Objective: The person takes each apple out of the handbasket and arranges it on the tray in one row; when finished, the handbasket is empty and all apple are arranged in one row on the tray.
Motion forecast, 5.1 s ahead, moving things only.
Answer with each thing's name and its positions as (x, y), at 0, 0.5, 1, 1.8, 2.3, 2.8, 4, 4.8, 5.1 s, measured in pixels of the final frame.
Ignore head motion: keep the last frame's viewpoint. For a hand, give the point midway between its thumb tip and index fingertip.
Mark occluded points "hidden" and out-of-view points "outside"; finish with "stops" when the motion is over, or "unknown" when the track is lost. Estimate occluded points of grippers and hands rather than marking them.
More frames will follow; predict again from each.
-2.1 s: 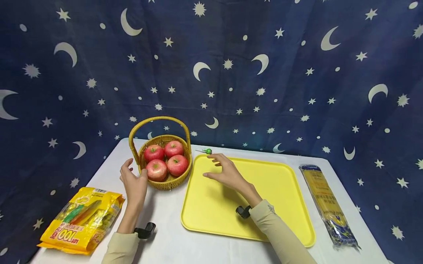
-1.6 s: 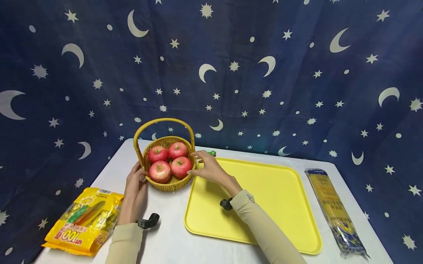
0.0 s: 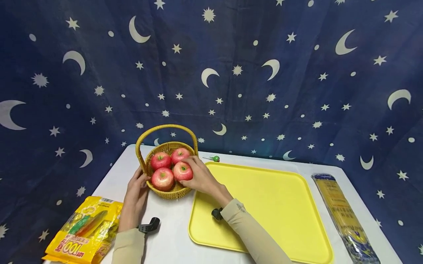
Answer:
red apple: (183, 172) (196, 170) (214, 174) (214, 180) stops
red apple with pale top: (163, 179) (163, 179) (163, 179) (163, 179) (163, 179) (163, 179) (162, 178) (168, 177) (175, 177)
right hand: (182, 171) (195, 170) (212, 174) (212, 180) (210, 174) (190, 170) (162, 176) (167, 176) (173, 177)

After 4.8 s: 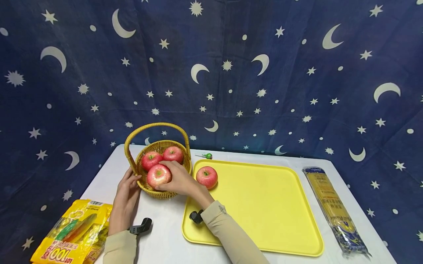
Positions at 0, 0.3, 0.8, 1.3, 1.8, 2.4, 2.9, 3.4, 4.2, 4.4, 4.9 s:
red apple with pale top: (159, 177) (166, 177) (182, 178) (202, 177) (222, 170) (233, 178) (234, 181) stops
right hand: (158, 175) (165, 177) (181, 179) (201, 176) (223, 170) (235, 176) (235, 180) (237, 179) (205, 166) (192, 168) (169, 163)

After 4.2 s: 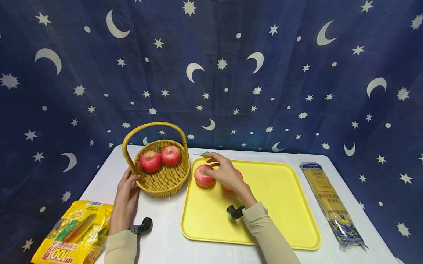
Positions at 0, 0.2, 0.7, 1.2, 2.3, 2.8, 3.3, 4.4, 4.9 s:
red apple: (171, 156) (171, 156) (171, 156) (168, 154) (167, 173) (173, 171) (192, 178) (248, 170) (263, 173)
right hand: (202, 164) (189, 166) (167, 162) (163, 156) (164, 173) (168, 171) (189, 177) (247, 169) (263, 171)

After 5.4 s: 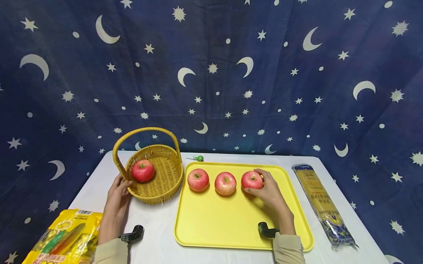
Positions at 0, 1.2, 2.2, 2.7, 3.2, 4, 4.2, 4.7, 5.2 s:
red apple: (143, 171) (143, 171) (143, 171) (143, 171) (143, 171) (142, 171) (144, 174) (152, 174) (177, 182)
right hand: (253, 180) (257, 174) (208, 174) (175, 173) (151, 170) (141, 171) (143, 174) (150, 173) (176, 182)

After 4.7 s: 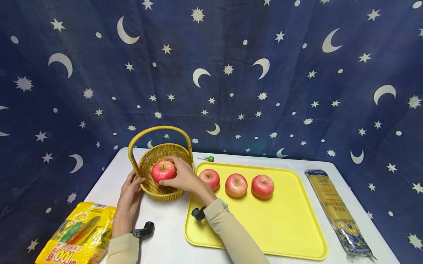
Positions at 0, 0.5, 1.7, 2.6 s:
red apple: (164, 172) (189, 182) (258, 177) (287, 185)
right hand: (162, 171) (188, 181) (260, 177) (291, 183)

